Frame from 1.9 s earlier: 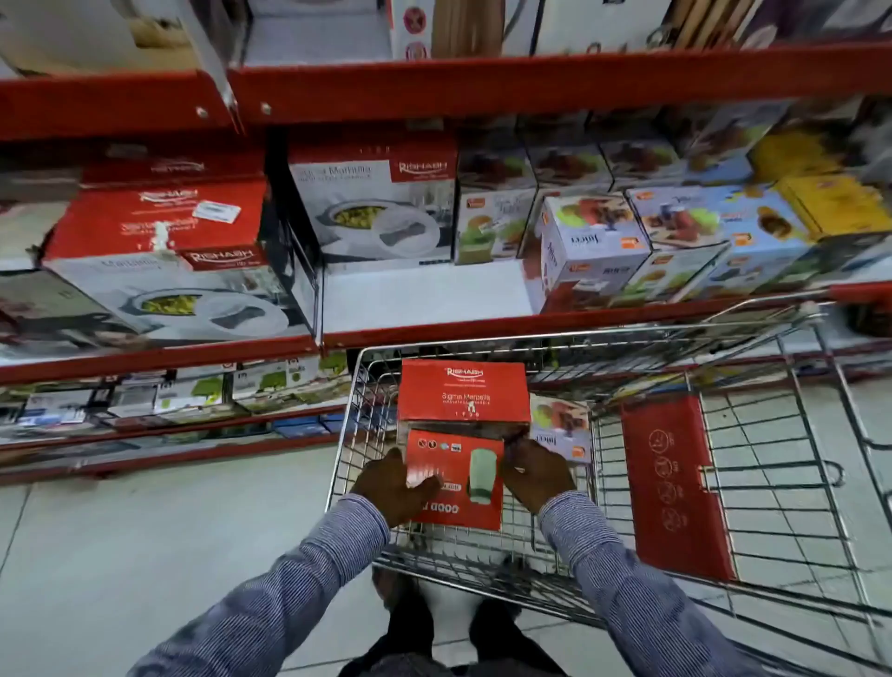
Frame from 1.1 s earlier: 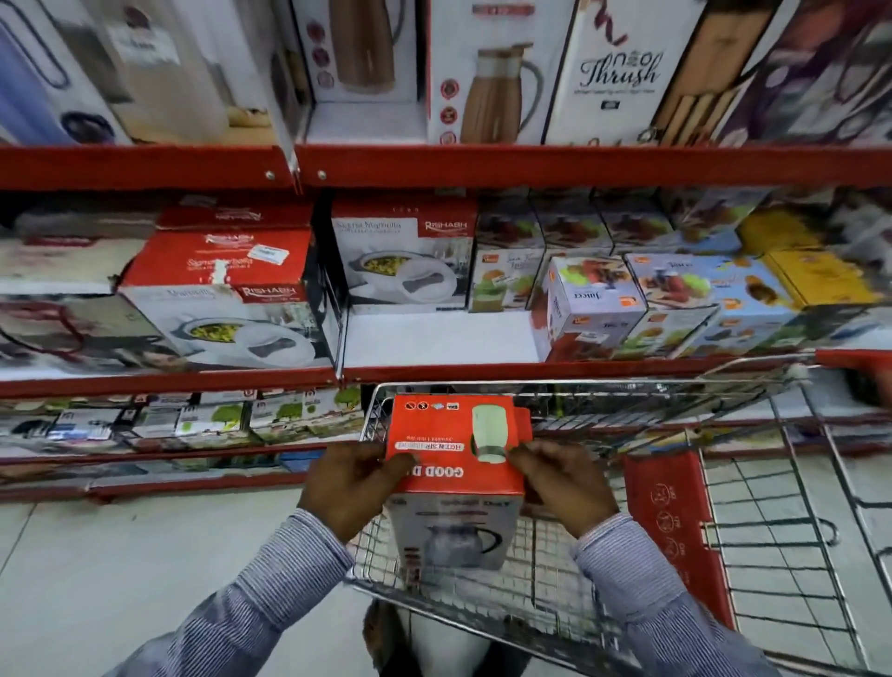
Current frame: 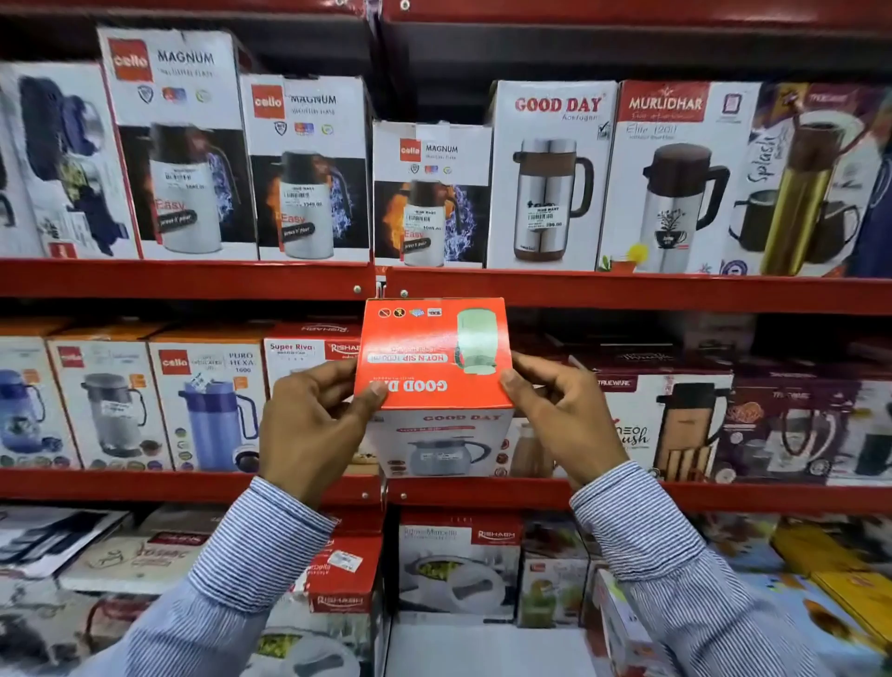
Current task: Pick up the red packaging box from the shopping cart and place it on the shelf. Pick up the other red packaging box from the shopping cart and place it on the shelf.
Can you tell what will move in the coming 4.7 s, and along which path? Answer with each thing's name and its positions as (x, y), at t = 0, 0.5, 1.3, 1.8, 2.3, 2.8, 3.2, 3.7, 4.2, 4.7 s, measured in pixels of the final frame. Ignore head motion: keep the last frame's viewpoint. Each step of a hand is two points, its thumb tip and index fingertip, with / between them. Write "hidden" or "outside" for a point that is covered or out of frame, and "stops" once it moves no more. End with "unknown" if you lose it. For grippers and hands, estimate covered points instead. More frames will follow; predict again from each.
red and white Good Day flask box: (436, 391) (439, 397) (439, 406) (432, 413) stops
red and white Rishabh casserole box: outside outside outside outside outside outside outside (495, 649) (463, 597) (457, 605)
left hand: (385, 391)/(384, 369) (391, 375)/(383, 353) (422, 369)/(397, 332) (481, 558)/(459, 482) outside outside outside (417, 616)/(404, 619) (393, 612)/(396, 585) (388, 604)/(382, 591)
right hand: (502, 374)/(501, 351) (467, 392)/(485, 354) (473, 370)/(479, 349) (518, 533)/(531, 469) outside outside outside (572, 606)/(576, 627) (541, 602)/(538, 599) (527, 593)/(523, 589)

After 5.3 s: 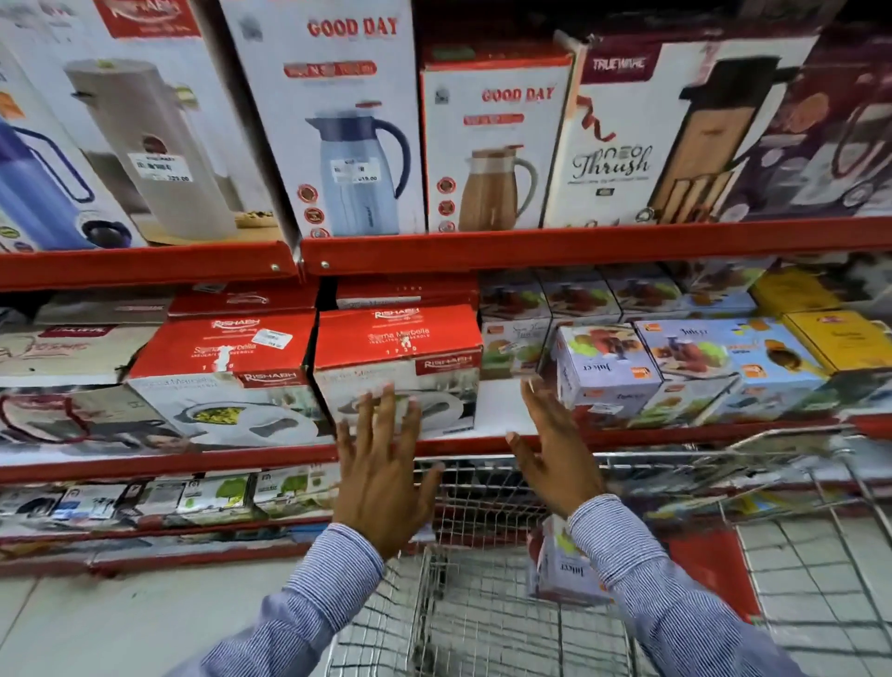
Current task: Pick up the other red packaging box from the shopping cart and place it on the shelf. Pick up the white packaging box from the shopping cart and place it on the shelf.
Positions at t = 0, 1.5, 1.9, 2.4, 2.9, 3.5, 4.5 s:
small white juicer box: (564, 563) (581, 528) (566, 449) (549, 377) (547, 373) (552, 364) (551, 356)
left hand: (442, 461)/(413, 397) (544, 506)/(528, 533) (520, 418)/(506, 437) (504, 410)/(498, 385) (500, 405)/(491, 381) (500, 384)/(494, 369) (501, 381)/(495, 371)
right hand: (510, 430)/(524, 380) (611, 514)/(611, 528) (594, 421)/(591, 429) (581, 389)/(577, 372) (575, 403)/(572, 372) (568, 373)/(566, 360) (550, 395)/(546, 319)

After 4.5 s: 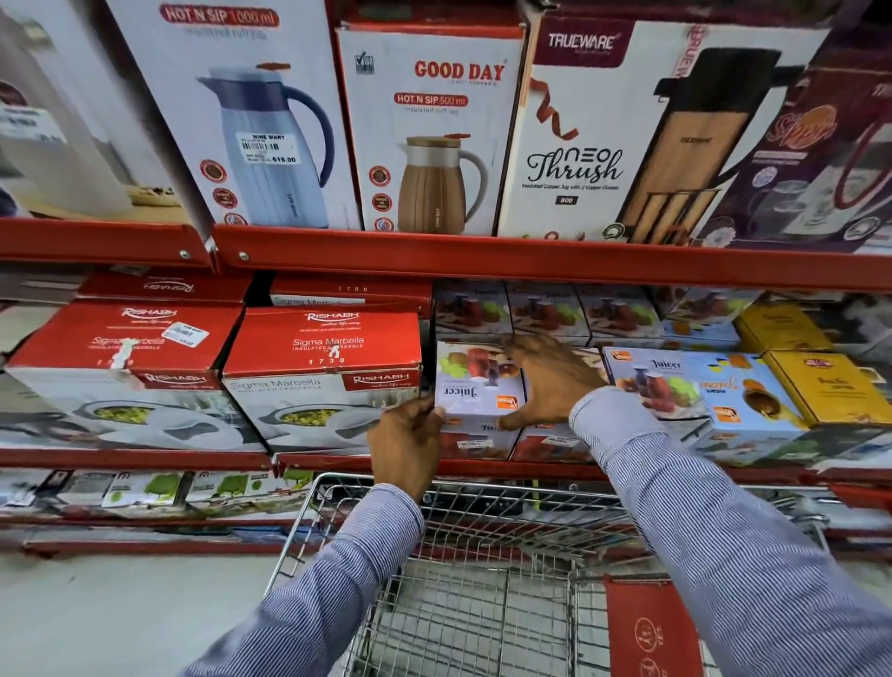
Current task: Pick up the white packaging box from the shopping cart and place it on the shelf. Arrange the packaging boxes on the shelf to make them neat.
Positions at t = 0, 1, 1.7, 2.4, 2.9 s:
red and white Good Day flask box: (248, 105) (248, 105) (248, 105) (248, 88) (252, 86)
red and white Rishabh casserole box: (326, 378) (329, 382) (318, 386) (295, 388) (295, 388)
small white juicer box: (477, 396) (373, 389) stops
left hand: (441, 408)/(438, 395) (260, 419)/(237, 391) (221, 408)/(224, 395) (213, 225)/(189, 188) (210, 228)/(199, 193)
right hand: (497, 427)/(505, 340) (375, 423)/(399, 376) (404, 417)/(424, 378) (323, 239)/(352, 195) (321, 239)/(344, 202)

